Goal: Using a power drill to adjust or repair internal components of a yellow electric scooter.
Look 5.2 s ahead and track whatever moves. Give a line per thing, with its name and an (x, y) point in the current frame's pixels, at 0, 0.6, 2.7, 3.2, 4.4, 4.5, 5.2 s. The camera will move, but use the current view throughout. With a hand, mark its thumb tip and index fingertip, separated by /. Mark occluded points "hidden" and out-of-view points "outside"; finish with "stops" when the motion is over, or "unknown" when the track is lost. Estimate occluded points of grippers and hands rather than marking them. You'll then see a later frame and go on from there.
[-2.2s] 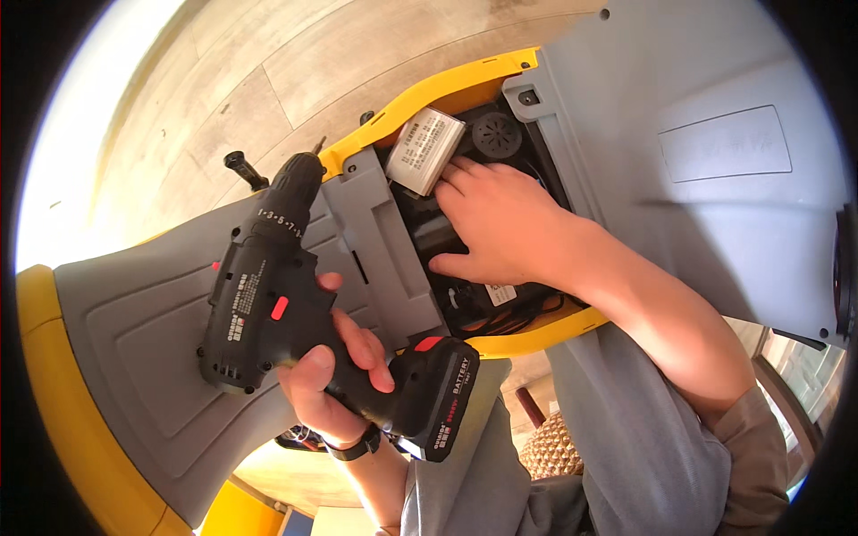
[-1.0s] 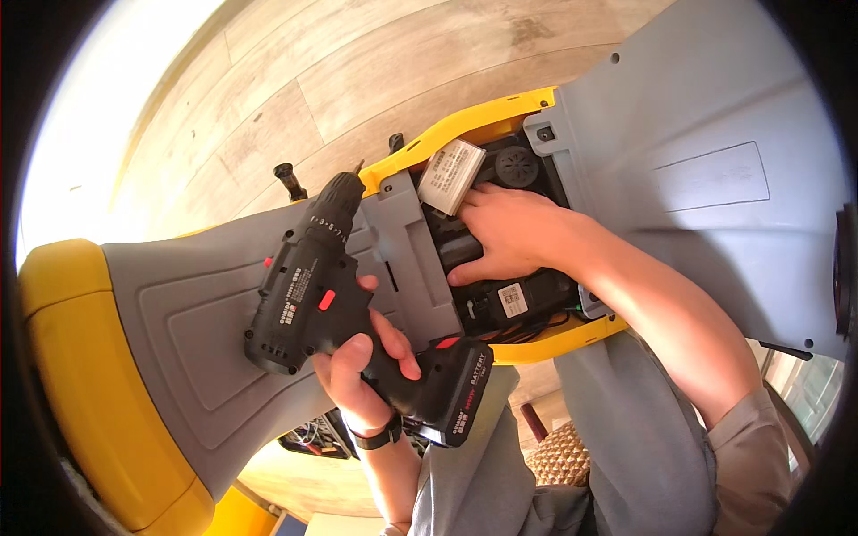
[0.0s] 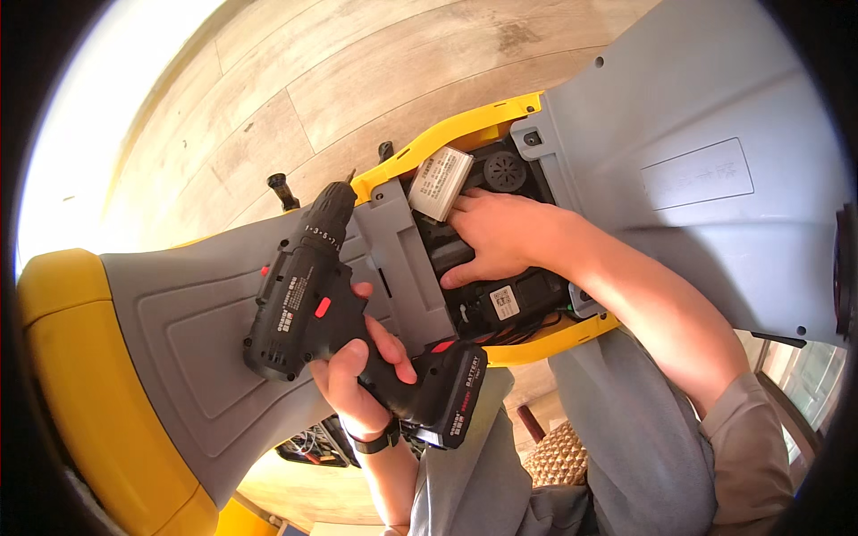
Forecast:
right hand: (451, 278)/(455, 214) (452, 277)/(453, 210) (465, 279)/(454, 214) (463, 278)/(459, 218) (471, 192)/(457, 142) stops

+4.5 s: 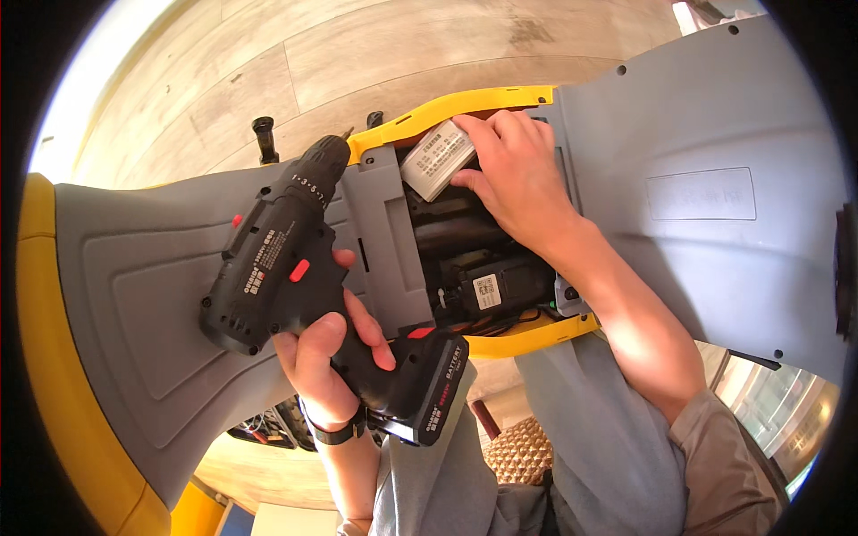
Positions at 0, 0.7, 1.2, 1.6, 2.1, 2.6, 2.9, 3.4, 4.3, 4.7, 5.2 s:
round black buzzer: hidden hidden hidden (500, 156) (500, 154) (490, 159) (493, 157) (481, 175) hidden hidden hidden
right hand: (465, 174)/(461, 120) (460, 173)/(457, 122) (460, 177)/(456, 129) (491, 168)/(497, 131) (497, 169)/(500, 124) (470, 173)/(483, 123) (489, 174)/(501, 120) (493, 164)/(500, 141) (492, 155)/(491, 120) (498, 166)/(495, 132) (507, 167)/(495, 141)

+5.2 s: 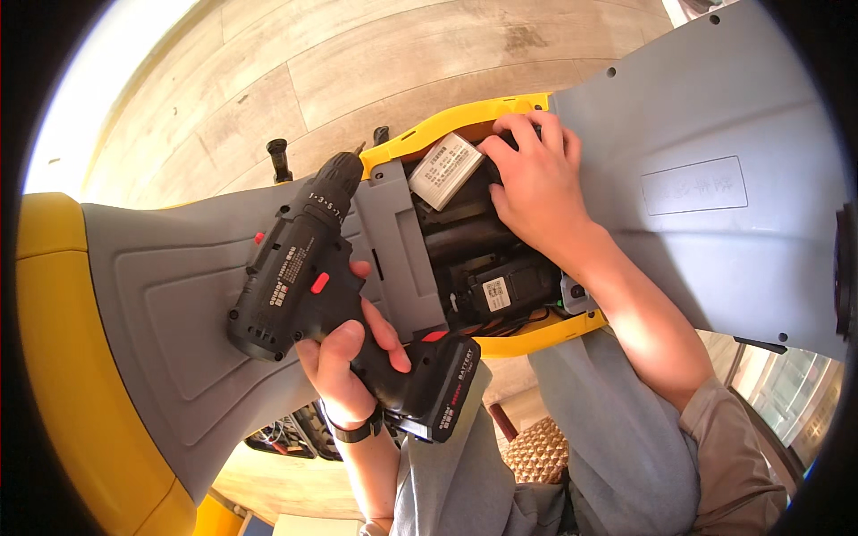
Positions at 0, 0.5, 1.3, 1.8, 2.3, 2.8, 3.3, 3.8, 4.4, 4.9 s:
black cordless drill: (328, 285) (325, 286) (327, 284) (324, 282) (324, 285) (325, 284) (324, 281) (326, 328) (733, 280) (747, 322)
left hand: (349, 321)/(355, 262) (347, 319)/(354, 264) (348, 317)/(355, 262) (342, 319)/(351, 265) (346, 324)/(353, 268) (346, 322)/(353, 267) (343, 314)/(354, 262) (381, 371)/(363, 310) outside (360, 405)/(358, 402)
right hand: (507, 174)/(494, 151) (446, 249)/(462, 220) (440, 265)/(453, 192) (433, 270)/(446, 193) (439, 273)/(465, 218) (433, 271)/(440, 189) (453, 268)/(474, 226) (495, 499)/(494, 303) (738, 259)/(692, 231) (735, 353)/(705, 264)

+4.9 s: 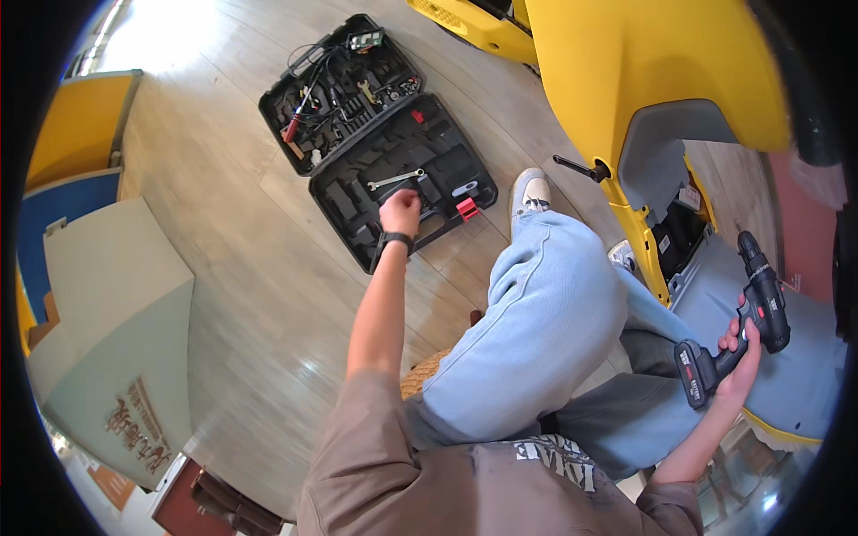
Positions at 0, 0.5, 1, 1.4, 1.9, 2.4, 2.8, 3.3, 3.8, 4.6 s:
black cordless drill: (751, 322) (754, 325) (751, 325) (750, 326) (748, 327) (743, 321) (739, 311) (725, 311) (751, 230) (772, 227)
gray plastic hook: (464, 189) (464, 189) (464, 189) (464, 189) (458, 178) (469, 172) (648, 200) (824, 367) (826, 330) (832, 340)
left hand: (418, 198)/(416, 194) (412, 173)/(405, 169) (409, 160)/(403, 160) (460, 202)/(452, 192) (453, 188)/(450, 184) (463, 182)/(456, 179) (600, 209)/(593, 208) (810, 359)/(822, 354) (823, 327)/(824, 320) (830, 343)/(831, 337)

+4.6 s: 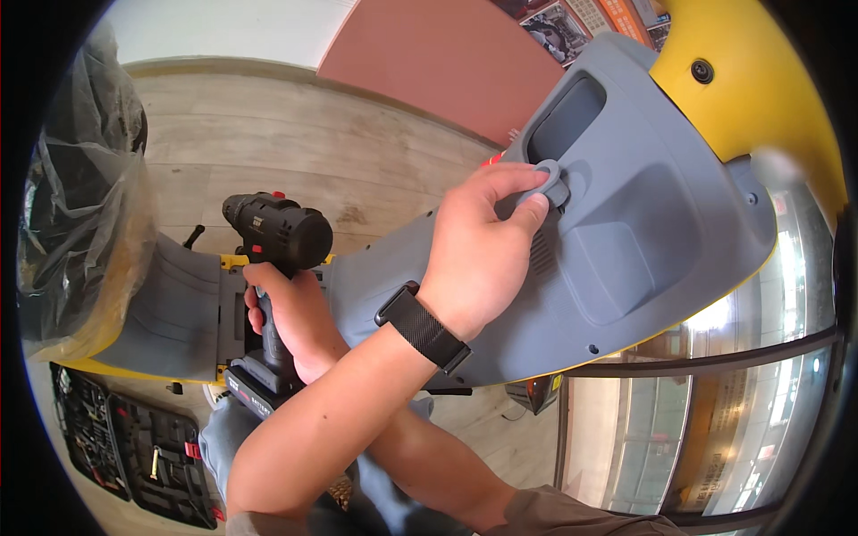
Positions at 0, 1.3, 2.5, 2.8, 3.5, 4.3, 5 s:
black cordless drill: (276, 255) (288, 254) (325, 232) (326, 217) (361, 235) (368, 243) (288, 245)
gray plastic hook: (543, 188) (529, 201) (538, 202) (540, 201) (542, 205) (547, 207) (558, 204)
left hand: (538, 203)/(538, 187) (526, 216)/(524, 173) (524, 234)/(527, 176) (548, 261)/(521, 177) (561, 288)/(518, 174) (575, 288)/(529, 181) (573, 290)/(522, 179)
right hand: (246, 268)/(249, 283) (259, 264)/(260, 275) (290, 251)/(290, 263) (285, 243)/(344, 217) (296, 239)/(372, 223) (298, 266)/(375, 228) (266, 290)/(340, 240)

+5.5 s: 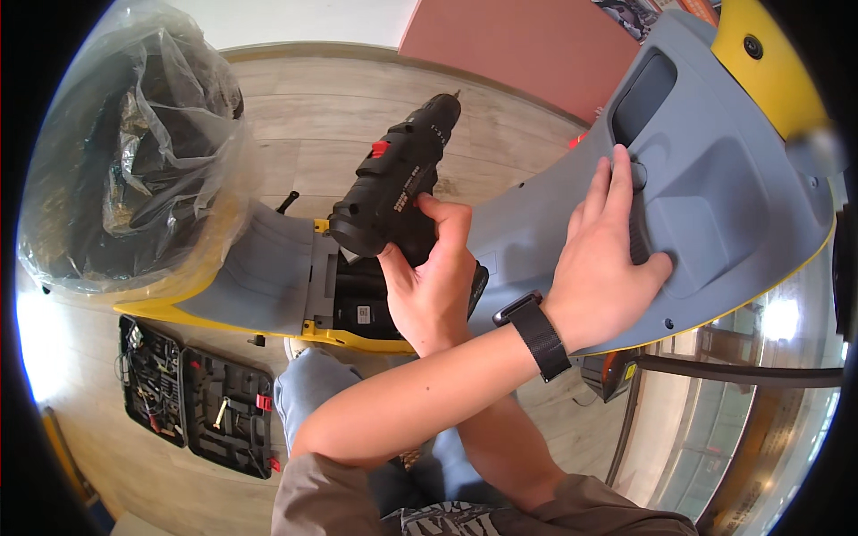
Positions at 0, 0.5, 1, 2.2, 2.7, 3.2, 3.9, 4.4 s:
black cordless drill: (398, 196) (452, 207) (472, 201) (474, 195) (406, 174) (388, 181) (386, 197) (437, 234)
gray plastic hook: (637, 176) (634, 175) (629, 174) (632, 174) (615, 168) (605, 170) (602, 178) (286, 513)
left hand: (654, 262)/(606, 150) (657, 266)/(605, 157) (648, 249)/(613, 157) (647, 258)/(616, 162) (594, 187)/(590, 155) (591, 155)/(593, 163) (590, 148)/(600, 155) (276, 511)/(280, 506)
right hand: (378, 236)/(426, 207) (392, 225)/(463, 189) (646, 253)/(616, 199) (559, 240)/(577, 168) (362, 216)/(431, 171) (345, 238)/(391, 210) (356, 270)/(379, 241) (410, 261)/(434, 225)

